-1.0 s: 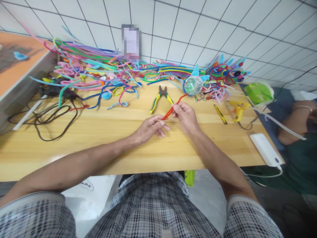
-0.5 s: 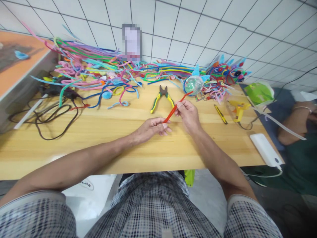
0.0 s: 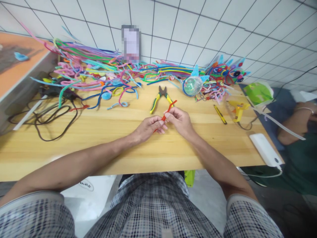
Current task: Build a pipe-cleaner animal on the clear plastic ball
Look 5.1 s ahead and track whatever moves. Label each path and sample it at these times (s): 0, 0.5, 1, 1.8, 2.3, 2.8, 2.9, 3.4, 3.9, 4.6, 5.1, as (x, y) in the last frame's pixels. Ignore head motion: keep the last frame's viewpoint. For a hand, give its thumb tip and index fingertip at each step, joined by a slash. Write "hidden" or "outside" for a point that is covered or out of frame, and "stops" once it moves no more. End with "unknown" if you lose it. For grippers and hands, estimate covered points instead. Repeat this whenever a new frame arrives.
long red pipe cleaner: (164, 117) (164, 116) (160, 115) (167, 115) (164, 107) (165, 109) (165, 109) (168, 111) (167, 111) (164, 114) (164, 114)
left hand: (167, 122)/(164, 125) (165, 120)/(165, 125) (162, 109)/(155, 121) (155, 104)/(152, 107) (159, 111)/(156, 110) (163, 111)/(157, 116) (162, 111)/(157, 116) (163, 112)/(156, 115) (162, 115)/(156, 115) (161, 111)/(159, 111) (157, 103)/(154, 114)
right hand: (163, 113)/(164, 116) (166, 109)/(166, 112) (159, 117)/(160, 114) (160, 116)/(164, 115) (162, 114)/(166, 112) (163, 114)/(166, 114) (162, 115)/(166, 114) (163, 114)/(167, 113) (163, 114)/(168, 114) (160, 117)/(165, 117) (158, 118)/(163, 120)

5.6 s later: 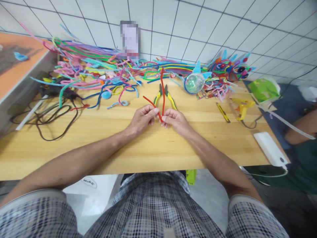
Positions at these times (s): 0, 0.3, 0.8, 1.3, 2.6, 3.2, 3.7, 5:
long red pipe cleaner: (162, 112) (164, 113) (167, 115) (165, 112) (168, 110) (169, 111) (170, 110) (163, 117)
left hand: (162, 108)/(156, 116) (165, 113)/(159, 118) (165, 115)/(159, 117) (163, 111)/(155, 111) (170, 127)/(164, 124) (168, 126)/(166, 130) (169, 125)/(163, 130) (164, 110)/(162, 114)
right hand: (158, 117)/(163, 118) (160, 116)/(165, 118) (165, 113)/(168, 113) (165, 112)/(169, 113) (167, 112)/(166, 117) (168, 112)/(167, 117) (168, 111)/(166, 116) (161, 117)/(164, 126)

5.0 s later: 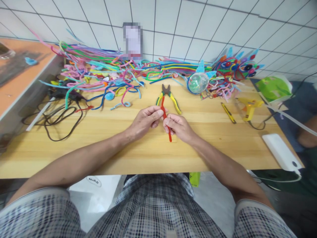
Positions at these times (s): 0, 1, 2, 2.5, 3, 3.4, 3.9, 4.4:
long red pipe cleaner: (165, 118) (155, 110) (151, 108) (154, 111) (155, 108) (157, 115) (164, 115) (166, 120)
left hand: (166, 111)/(164, 115) (154, 95)/(150, 103) (149, 91)/(144, 99) (153, 96)/(147, 101) (153, 98)/(148, 103) (157, 101)/(153, 108) (169, 115)/(161, 122) (172, 120)/(165, 127)
right hand: (163, 118)/(166, 127) (158, 127)/(156, 127) (156, 122)/(153, 124) (162, 125)/(158, 126) (162, 123)/(158, 114) (157, 125)/(159, 128) (165, 113)/(166, 113) (168, 109)/(171, 114)

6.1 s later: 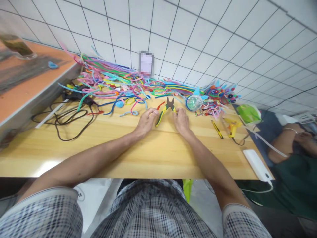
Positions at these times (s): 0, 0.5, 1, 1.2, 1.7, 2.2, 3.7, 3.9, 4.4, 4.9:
long red pipe cleaner: (158, 109) (167, 118) (161, 110) (163, 109) (170, 101) (172, 109) stops
yellow and green pliers: (168, 109) (171, 120) (175, 115) (181, 117) (178, 116) (178, 115) (177, 118) stops
left hand: (157, 111)/(158, 115) (166, 120)/(165, 125) (163, 113)/(161, 119) (164, 110)/(163, 115) (172, 102)/(168, 109) (174, 109)/(172, 115) (172, 111)/(173, 117) stops
right hand: (174, 113)/(174, 111) (161, 126)/(164, 125) (169, 126)/(167, 124) (176, 128)/(174, 125) (178, 128)/(176, 128) (176, 126)/(175, 126) (175, 128)/(175, 129) (175, 128)/(175, 128) (171, 129)/(172, 126) (170, 128)/(170, 126)

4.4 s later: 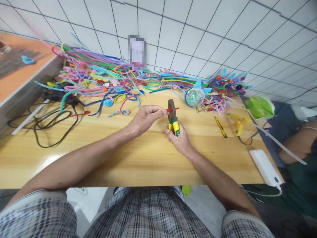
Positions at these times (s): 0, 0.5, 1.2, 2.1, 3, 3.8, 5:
long red pipe cleaner: (167, 111) (165, 111) (162, 107) (163, 104) (169, 117) (170, 126) (178, 116)
small red pipe cleaner offcut: hidden hidden hidden hidden (175, 114) (190, 124) hidden
left hand: (166, 111)/(166, 118) (165, 112)/(164, 119) (161, 108)/(161, 113) (164, 106)/(162, 112) (173, 119)/(167, 125) (176, 126)/(171, 131) (164, 115)/(160, 111)
right hand: (166, 130)/(168, 126) (165, 129)/(166, 126) (168, 126)/(169, 128) (169, 101)/(167, 106) (176, 109)/(178, 114) (190, 116)/(191, 116) (179, 116)/(181, 119)

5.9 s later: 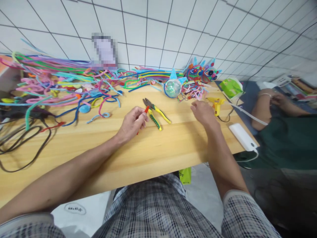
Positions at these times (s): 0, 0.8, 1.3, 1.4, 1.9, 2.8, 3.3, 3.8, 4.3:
long red pipe cleaner: (146, 111) (144, 126) (144, 127) (142, 123) (133, 116) (143, 121) (146, 114) (128, 102) (133, 104)
yellow and green pliers: (155, 111) (155, 111) (155, 111) (155, 111) (154, 107) (155, 108) (155, 111) (153, 111) (149, 115)
left hand: (148, 114)/(146, 116) (152, 115)/(148, 117) (152, 115)/(149, 118) (148, 113)/(146, 116) (137, 108)/(135, 111) (150, 112)/(145, 116) (151, 114)/(147, 117) (132, 93)/(131, 100) (136, 98)/(137, 103)
right hand: (191, 107)/(188, 106) (147, 110)/(148, 112) (151, 112)/(152, 113) (151, 114)/(153, 109) (156, 112)/(156, 110) (152, 116)/(157, 111) (152, 127)/(152, 125) (153, 129)/(149, 124) (150, 131)/(144, 127)

